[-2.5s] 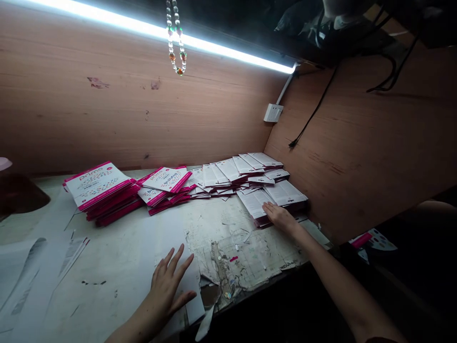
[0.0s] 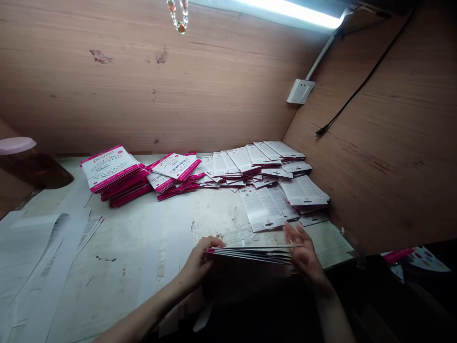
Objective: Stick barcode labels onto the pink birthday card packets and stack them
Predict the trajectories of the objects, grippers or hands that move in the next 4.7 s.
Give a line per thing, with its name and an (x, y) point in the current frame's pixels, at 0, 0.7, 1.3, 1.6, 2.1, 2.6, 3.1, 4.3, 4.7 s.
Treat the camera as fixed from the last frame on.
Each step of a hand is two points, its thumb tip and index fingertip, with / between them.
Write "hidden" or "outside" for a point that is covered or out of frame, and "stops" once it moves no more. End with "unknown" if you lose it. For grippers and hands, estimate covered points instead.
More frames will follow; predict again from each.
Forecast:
bundle of pink birthday card packets: (251, 259) (243, 242) (180, 241) (182, 242) (179, 242) (180, 243) stops
white paper strip: (174, 238) (174, 238) (174, 238) (174, 238) (186, 284) (163, 219) (167, 294) (178, 249) (177, 249)
left hand: (220, 254)/(223, 248) (207, 249)/(208, 237) (172, 280)/(168, 243) (174, 273)/(177, 248) (176, 273)/(178, 247) (175, 272)/(176, 248) (176, 271)/(181, 239) (176, 273)/(183, 237) unknown

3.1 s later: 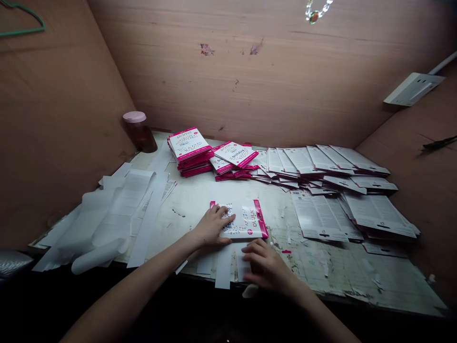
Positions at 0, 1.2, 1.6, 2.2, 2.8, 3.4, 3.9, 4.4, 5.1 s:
bundle of pink birthday card packets: (239, 220) (235, 221) (237, 221) (239, 221) (237, 222) (236, 220) (237, 220) (241, 199) (236, 150)
white paper strip: (243, 253) (241, 224) (239, 223) (237, 222) (239, 230) (239, 228) (238, 223) (243, 194) (236, 149)
barcode label: hidden hidden hidden hidden (240, 218) (238, 221) (238, 206) (237, 189) (232, 147)
right hand: (243, 268)/(240, 258) (240, 213)/(242, 216) (197, 245)/(192, 241) (207, 291)/(206, 294) (239, 208)/(242, 209) (237, 210)/(241, 195) (249, 238)/(255, 219) (246, 204)/(248, 192) (296, 201)/(304, 194)

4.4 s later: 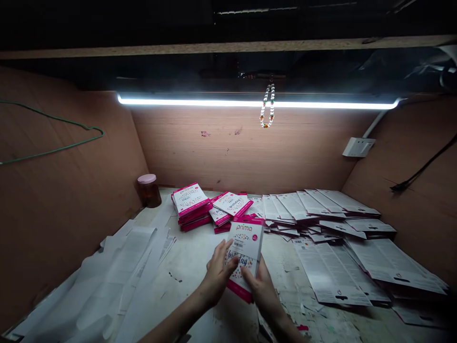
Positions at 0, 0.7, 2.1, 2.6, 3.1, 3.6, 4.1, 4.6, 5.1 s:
bundle of pink birthday card packets: (243, 255) (234, 202) stops
bundle of pink birthday card packets: (336, 272) (343, 276) (342, 328) outside outside outside (251, 281) (250, 285) (254, 286)
pink birthday card packet: hidden (400, 263) (400, 263) (394, 262) (398, 305) outside hidden hidden hidden
white paper strip: (244, 250) (234, 201) stops
white paper strip: outside outside outside outside outside outside outside outside (245, 333)
barcode label: (239, 244) (231, 200) stops
left hand: (230, 261)/(227, 242) (229, 340)/(233, 296) (305, 325)/(287, 270) (302, 312)/(302, 308) (301, 318)/(300, 297) (300, 326)/(304, 316) unknown
right hand: (245, 264)/(247, 248) (300, 255)/(306, 246) unknown

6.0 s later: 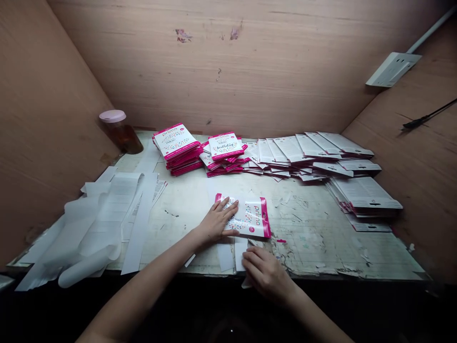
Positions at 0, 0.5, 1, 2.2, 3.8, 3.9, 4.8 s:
bundle of pink birthday card packets: (242, 216) (241, 217) (242, 214) (242, 218) (224, 144) stops
white paper strip: (241, 251) (242, 220) (240, 221) (242, 223) (223, 143) stops
barcode label: hidden hidden (240, 207) (239, 207) (220, 141) stops
left hand: (239, 234)/(239, 209) (234, 221)/(239, 214) (238, 221)/(239, 202) (237, 223)/(239, 198) (222, 210)/(231, 196) (219, 226)/(228, 213) unknown
right hand: (247, 266)/(240, 264) (242, 206)/(244, 211) (238, 209)/(237, 207) (240, 202)/(243, 198) (350, 206)/(358, 194) (360, 206)/(366, 191) (378, 204)/(358, 189)

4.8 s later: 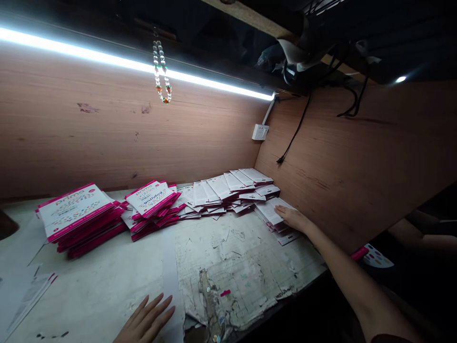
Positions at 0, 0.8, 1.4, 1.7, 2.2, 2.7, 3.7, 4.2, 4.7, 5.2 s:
bundle of pink birthday card packets: (276, 211) (240, 270) (235, 293) (235, 299) (239, 290) (221, 270) (166, 282) stops
pink birthday card packet: hidden (272, 212) (275, 213) (272, 215) (240, 279) hidden hidden hidden hidden hidden
white paper strip: (170, 281) (170, 281) (170, 281) (170, 281) (170, 281) (170, 281) outside outside outside (161, 295)
right hand: (286, 218)/(273, 210) (268, 274)/(264, 277) (273, 223)/(274, 215) (269, 227)/(266, 216) (291, 304)/(271, 271) (236, 269)/(240, 253) (166, 240)/(170, 231) (168, 281)/(159, 285) outside (168, 275)/(169, 279)

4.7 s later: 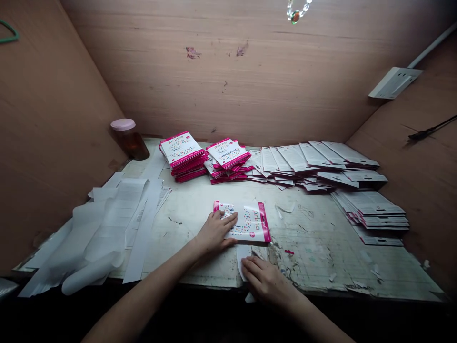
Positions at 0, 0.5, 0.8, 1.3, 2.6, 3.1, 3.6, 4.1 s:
bundle of pink birthday card packets: (241, 222) (240, 224) (239, 222) (244, 224) (239, 222) (239, 228) (227, 153) (222, 151)
white paper strip: (243, 259) (241, 229) (241, 228) (240, 218) (238, 227) (239, 228) (227, 152) (222, 150)
barcode label: hidden hidden hidden (239, 230) (238, 217) (238, 223) (224, 151) (218, 149)
left hand: (236, 243)/(240, 221) (236, 242)/(241, 217) (239, 236)/(239, 210) (239, 231)/(236, 207) (240, 233)/(237, 205) (241, 223)/(234, 207) (222, 153)/(213, 146) (151, 229)/(142, 227)
right hand: (248, 279)/(238, 273) (241, 217)/(242, 220) (240, 217)/(242, 220) (225, 236)/(223, 230) (239, 208)/(244, 199) (259, 238)/(275, 221) unknown

